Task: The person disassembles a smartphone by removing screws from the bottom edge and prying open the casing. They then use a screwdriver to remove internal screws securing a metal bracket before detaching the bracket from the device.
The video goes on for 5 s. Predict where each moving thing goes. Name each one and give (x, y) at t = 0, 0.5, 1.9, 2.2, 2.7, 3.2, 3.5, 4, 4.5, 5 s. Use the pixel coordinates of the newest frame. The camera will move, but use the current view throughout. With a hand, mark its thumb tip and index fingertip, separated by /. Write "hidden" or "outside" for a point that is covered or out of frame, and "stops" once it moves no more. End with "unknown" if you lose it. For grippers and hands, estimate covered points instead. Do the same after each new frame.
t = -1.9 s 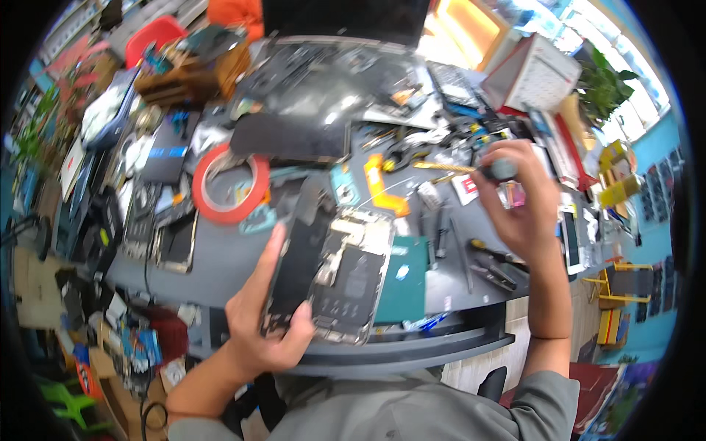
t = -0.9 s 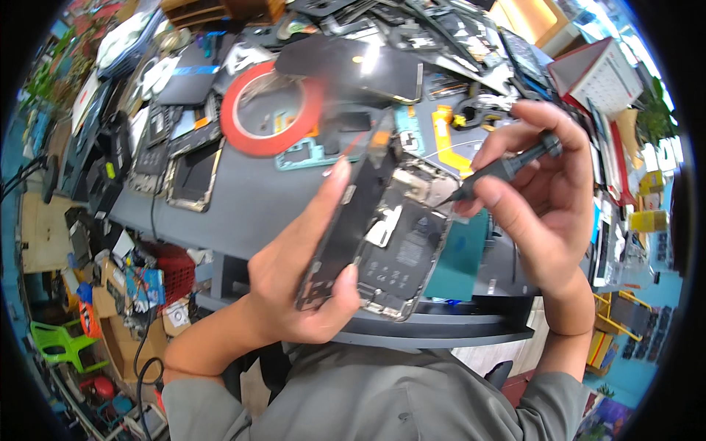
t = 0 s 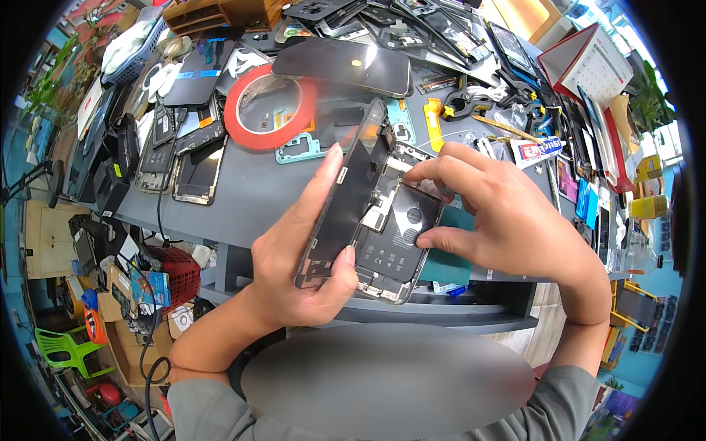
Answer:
dark precision screwdriver: hidden hidden (449, 172) (446, 182) (418, 202) (424, 192) (432, 192) (435, 194) (465, 255) (464, 277)
right hand: (429, 242)/(416, 181) (432, 223)/(425, 186) (421, 191)/(439, 131) (419, 201)/(434, 143) (399, 214)/(406, 181) (415, 222)/(418, 178) (406, 220)/(424, 166) (420, 214)/(428, 169) (440, 276)/(464, 237) (444, 300)/(467, 267)

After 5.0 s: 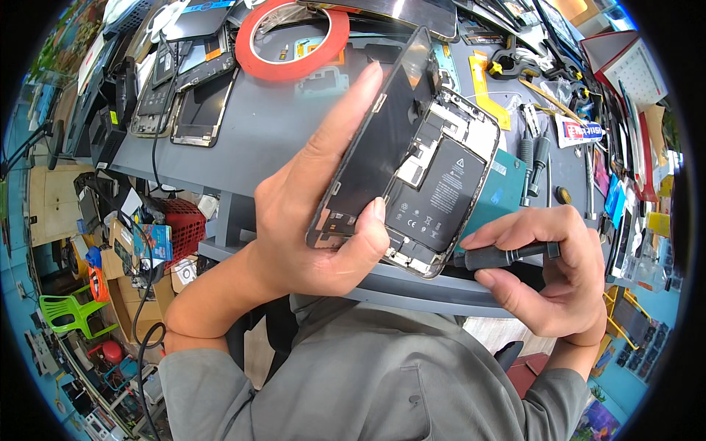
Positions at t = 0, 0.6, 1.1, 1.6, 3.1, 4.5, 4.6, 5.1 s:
dark precision screwdriver: (505, 256) (500, 258) (495, 264) (493, 271) (514, 158) (474, 133) (474, 133) (481, 138)
right hand: (478, 279)/(512, 245) (477, 272)/(497, 239) (478, 279)/(498, 258) (494, 300)/(451, 269) (498, 174)/(508, 149) (461, 148)/(475, 118) (473, 149)/(477, 120) (495, 159)/(482, 131)

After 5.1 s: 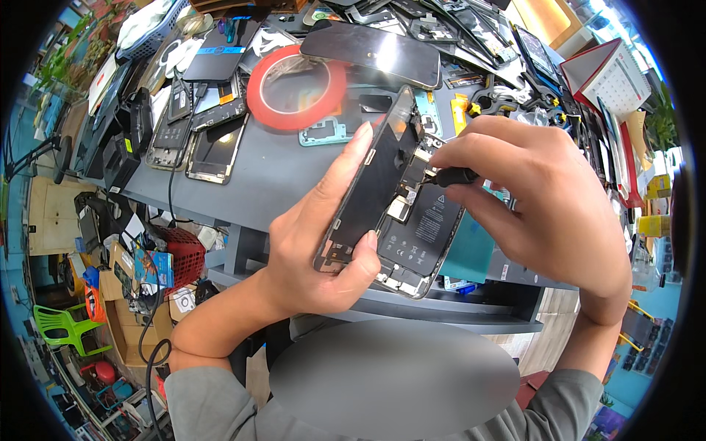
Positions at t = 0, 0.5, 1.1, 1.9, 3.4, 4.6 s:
opened smartphone with hinged screen: (394, 203) (392, 203) (391, 204) (391, 203) (391, 203) (379, 213)
dark precision screwdriver: (457, 176) (486, 279) (484, 286) (469, 295) (457, 186) hidden
right hand: (470, 193)/(457, 171) (480, 285)/(473, 263) (484, 305)/(438, 289) (484, 311)/(451, 271) (460, 201)/(454, 178) (433, 214)/(432, 174)

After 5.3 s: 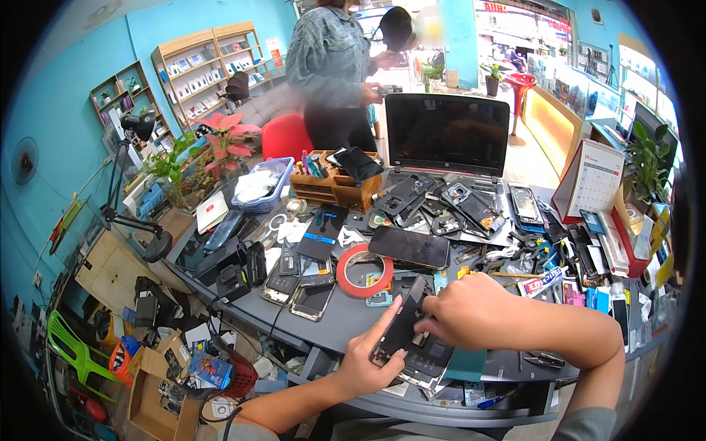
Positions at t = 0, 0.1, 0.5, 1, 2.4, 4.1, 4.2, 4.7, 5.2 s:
dark precision screwdriver: hidden hidden hidden (473, 371) (458, 329) hidden hidden hidden (437, 331)
right hand: (424, 329)/(437, 316) (426, 330)/(439, 317) (444, 336)/(451, 326) (474, 379)/(465, 363) (459, 339)/(459, 325) (421, 343)/(419, 321) (420, 343)/(420, 323) (432, 343)/(438, 328) (449, 342)/(441, 328)

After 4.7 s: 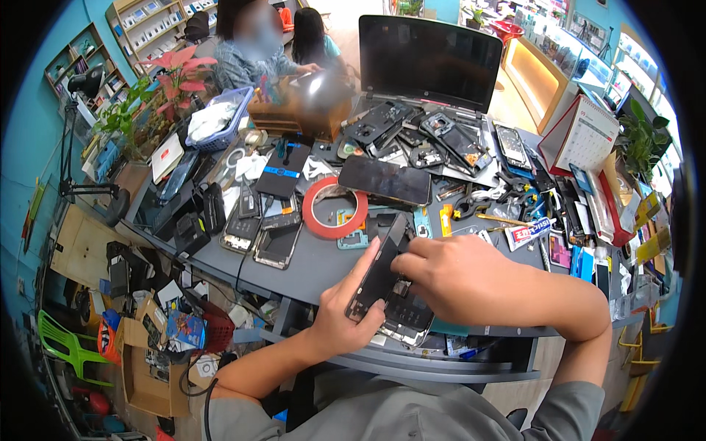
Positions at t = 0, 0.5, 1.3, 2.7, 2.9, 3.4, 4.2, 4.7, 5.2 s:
dark precision screwdriver: hidden (420, 280) (456, 336) (436, 271) (432, 272) (432, 277) (487, 294) (449, 286) (423, 280)
small L-shaped metal bracket: hidden hidden hidden (407, 277) (407, 279) (409, 279) (455, 308) stops
right hand: (414, 293)/(421, 276) (434, 294)/(424, 277) (466, 359)/(434, 334) (416, 289)/(420, 270) (414, 288)/(416, 269) (420, 285)/(420, 271) (470, 298)/(467, 285) (439, 289)/(424, 276) (436, 285)/(433, 274)

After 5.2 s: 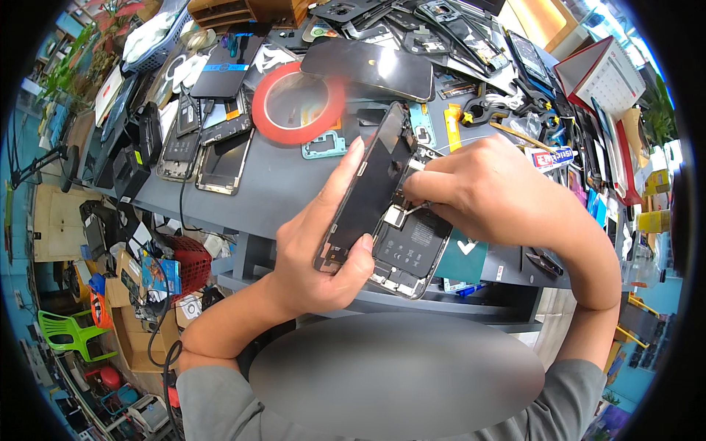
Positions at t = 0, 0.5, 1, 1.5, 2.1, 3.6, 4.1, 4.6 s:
dark precision screwdriver: (425, 204) (439, 185) (500, 156) (480, 170) (476, 169) hidden hidden (473, 195)
left hand: (356, 240)/(351, 147) (357, 236)/(353, 148) (358, 239)/(351, 150) (358, 236)/(352, 149) (357, 239)/(353, 148) (352, 230)/(333, 140) stops
right hand: (442, 212)/(439, 197) (439, 204)/(436, 179) (484, 164)/(481, 132) (461, 185)/(467, 169) (461, 182)/(466, 167) (453, 184)/(453, 170) (460, 189)/(453, 173) (482, 209)/(481, 189)

